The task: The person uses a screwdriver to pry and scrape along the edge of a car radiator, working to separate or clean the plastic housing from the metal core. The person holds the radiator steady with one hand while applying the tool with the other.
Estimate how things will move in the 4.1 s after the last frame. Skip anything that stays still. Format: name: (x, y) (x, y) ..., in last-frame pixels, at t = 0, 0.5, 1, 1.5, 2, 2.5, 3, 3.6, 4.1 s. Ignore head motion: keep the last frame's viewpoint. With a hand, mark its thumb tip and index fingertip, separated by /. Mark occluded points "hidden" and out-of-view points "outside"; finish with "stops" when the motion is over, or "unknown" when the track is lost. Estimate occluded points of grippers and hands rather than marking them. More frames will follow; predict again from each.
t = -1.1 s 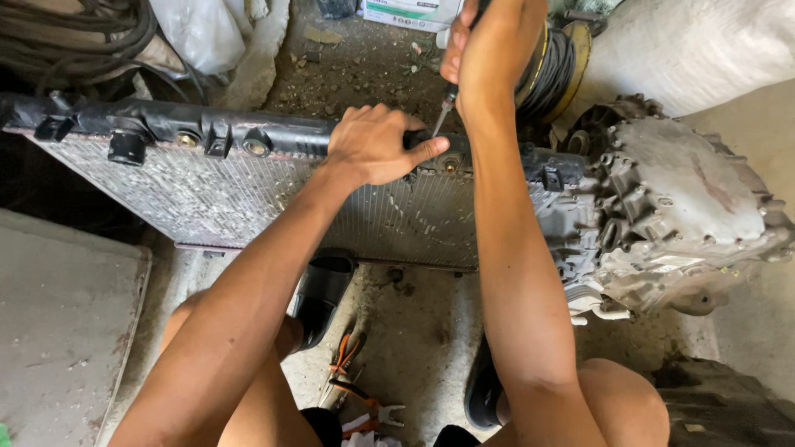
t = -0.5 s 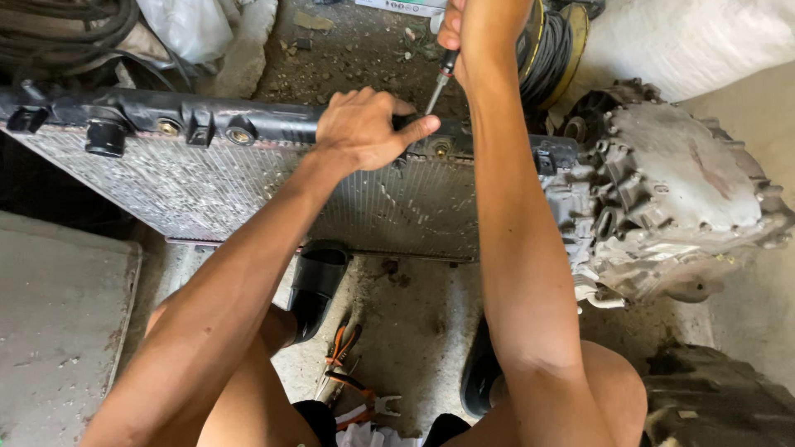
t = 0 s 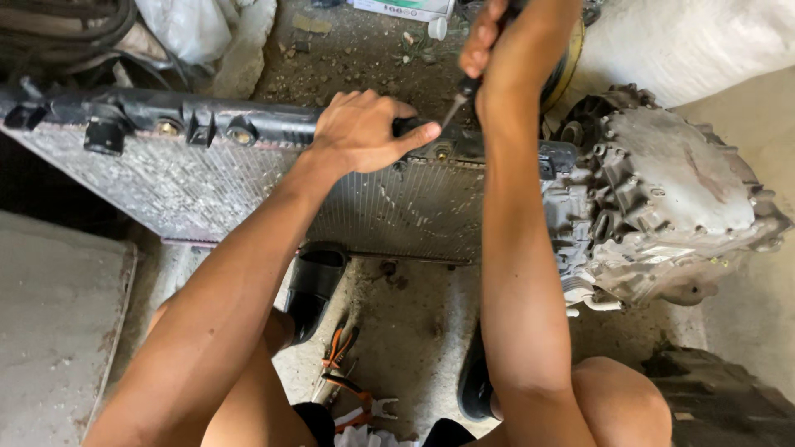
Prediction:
screwdriver with black and red handle: (471, 82) (451, 81) (450, 79) (473, 92) (460, 110) (449, 107) (456, 65) (579, 86) (518, 108)
left hand: (441, 133)/(412, 116) (445, 156)/(412, 140) (453, 145)/(415, 134) (452, 135)/(424, 114) (450, 169)/(430, 131) (452, 158)/(428, 123) (457, 133)/(428, 123) (430, 98)/(390, 138) (458, 129)/(432, 125)
right hand: outside/(503, 14) outside/(451, 58) outside/(433, 47) outside/(503, 46) (510, 18)/(475, 84) (488, 37)/(454, 99) outside outside/(652, 48) (628, 17)/(563, 68)

